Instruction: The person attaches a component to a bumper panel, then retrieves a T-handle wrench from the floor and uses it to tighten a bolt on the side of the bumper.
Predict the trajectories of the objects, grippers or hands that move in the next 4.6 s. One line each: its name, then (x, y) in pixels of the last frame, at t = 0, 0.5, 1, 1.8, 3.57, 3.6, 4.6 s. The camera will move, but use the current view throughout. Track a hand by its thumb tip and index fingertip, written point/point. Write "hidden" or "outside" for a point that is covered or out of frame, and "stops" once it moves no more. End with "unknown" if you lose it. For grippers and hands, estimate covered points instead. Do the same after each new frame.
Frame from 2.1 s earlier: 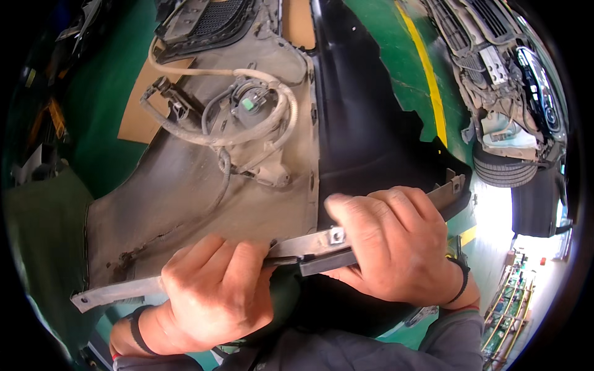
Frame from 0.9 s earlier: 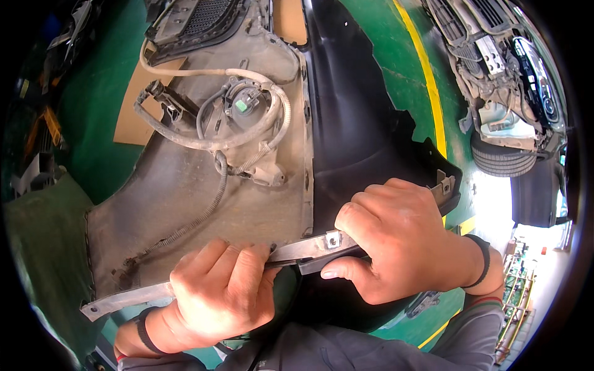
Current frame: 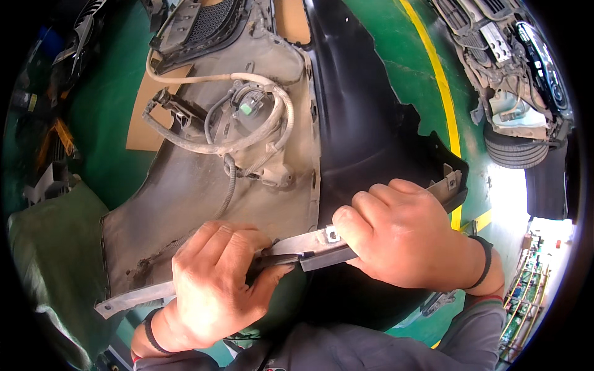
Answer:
black car bumper with grille and hoses: (269, 122) (268, 125) (268, 126) (296, 166) (412, 79) (413, 82) (336, 49)
small white cardboard box of fasteners: hidden hidden hidden (376, 170) (376, 170) (376, 170) (363, 171)
left hand: (273, 262)/(261, 245) (265, 264)/(263, 255) (269, 259)/(276, 236) (264, 240)/(268, 211) (334, 230)/(317, 192) (333, 230)/(315, 191) (265, 233)/(231, 191)
right hand: (353, 230)/(362, 229) (352, 233)/(360, 231) (356, 231)/(364, 225) (367, 223)/(383, 187) (419, 208)/(412, 185) (422, 212)/(415, 185) (371, 183)/(374, 182)

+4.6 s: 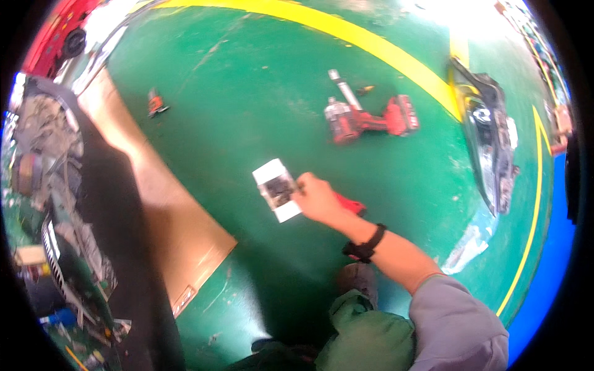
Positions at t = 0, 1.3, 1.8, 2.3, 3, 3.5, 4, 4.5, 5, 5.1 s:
black car bumper with grille and hoses: (97, 218) (112, 247) (104, 235) (96, 221) (103, 231) (105, 232) (108, 237) (105, 239) (104, 247) (108, 251)
small white cardboard box of fasteners: (278, 190) (299, 229) (297, 234) (297, 236) (273, 241) (288, 226) (283, 230) stops
right hand: (295, 192)/(301, 184) (324, 226)/(322, 217) (311, 236)/(314, 226) (313, 234)/(312, 223) (291, 242)/(288, 231) (304, 227)/(307, 216) (297, 216)/(298, 212) (298, 219)/(300, 215) (303, 210)/(306, 206) (295, 215)/(298, 212)

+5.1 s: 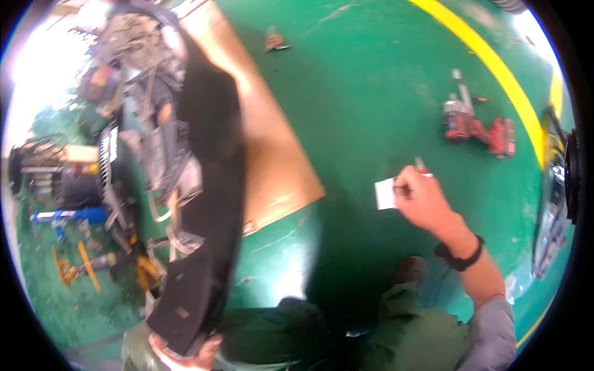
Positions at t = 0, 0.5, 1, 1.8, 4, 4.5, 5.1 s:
black car bumper with grille and hoses: (190, 158) (183, 169) (178, 171) (184, 174) hidden hidden hidden
left hand: (214, 332)/(178, 308) (233, 337)/(180, 300) (235, 330)/(203, 314) (229, 329)/(202, 313) unknown
right hand: (399, 186)/(402, 185) (247, 307)/(231, 291) (219, 323)/(188, 313) (216, 336)/(189, 320) (417, 192)/(419, 190) (405, 187)/(404, 183) (399, 189)/(401, 188)

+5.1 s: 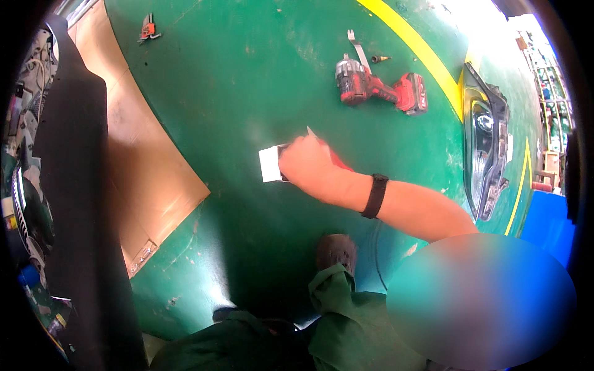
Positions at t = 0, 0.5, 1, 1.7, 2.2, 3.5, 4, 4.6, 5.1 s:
black car bumper with grille and hoses: hidden (62, 169) (59, 164) (55, 210) (53, 217) (50, 161) (52, 160) (45, 174) (36, 194)

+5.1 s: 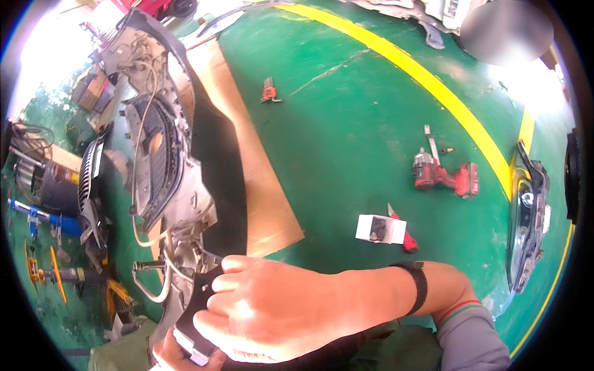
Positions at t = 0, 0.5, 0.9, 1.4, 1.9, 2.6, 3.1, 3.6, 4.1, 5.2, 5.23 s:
black car bumper with grille and hoses: (190, 181) (180, 203) (178, 208) (174, 208) (171, 212) (204, 169) (215, 170) (226, 158) (240, 133) (192, 199) (191, 198)
small bolt with washer: hidden hidden (226, 328) (228, 324) (230, 321) hidden hidden hidden hidden (248, 289) (249, 287)
left hand: (228, 341)/(198, 321) (235, 347)/(204, 333) (237, 345)/(203, 339) (240, 344)/(204, 344) (240, 345)/(205, 343) (215, 337)/(182, 313) (219, 327)/(185, 303) (221, 323)/(188, 299) (217, 311)/(189, 294) (250, 323)/(216, 315) (251, 323)/(217, 315)
right hand: (225, 336)/(230, 325) (240, 328)/(234, 320) (238, 323)/(239, 320) (243, 327)/(243, 321) (241, 325)/(250, 319) (209, 326)/(222, 311) (221, 328)/(237, 306) (240, 300)/(262, 286) (256, 304)/(275, 284) (265, 289)/(277, 286) (266, 291)/(280, 287)

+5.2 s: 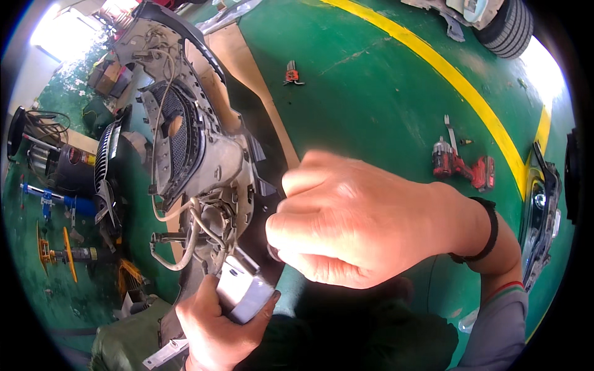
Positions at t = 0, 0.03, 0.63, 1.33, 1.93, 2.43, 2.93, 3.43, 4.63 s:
black car bumper with grille and hoses: (218, 167) (217, 166) (190, 171) (183, 173) (181, 175) (185, 173) (187, 172) (188, 172) (226, 165)
small bolt with washer: (273, 252) (275, 251) (285, 242) (284, 249) (283, 256) (280, 256) (281, 257) (281, 258) (235, 264)
left hand: (268, 295)/(234, 286) (268, 295)/(234, 286) (272, 295)/(229, 295) (266, 300)/(227, 303) (265, 302)/(227, 303) (263, 301)/(226, 304) (263, 300)/(225, 303) (265, 299)/(225, 303) (253, 299)/(223, 279)
right hand: (290, 253)/(303, 250) (291, 256)/(306, 252) (269, 252)/(304, 237) (275, 258)/(282, 249) (271, 262)/(271, 253) (274, 267)/(274, 254) (272, 263)/(280, 249) (272, 266)/(275, 252) (287, 243)/(312, 235)

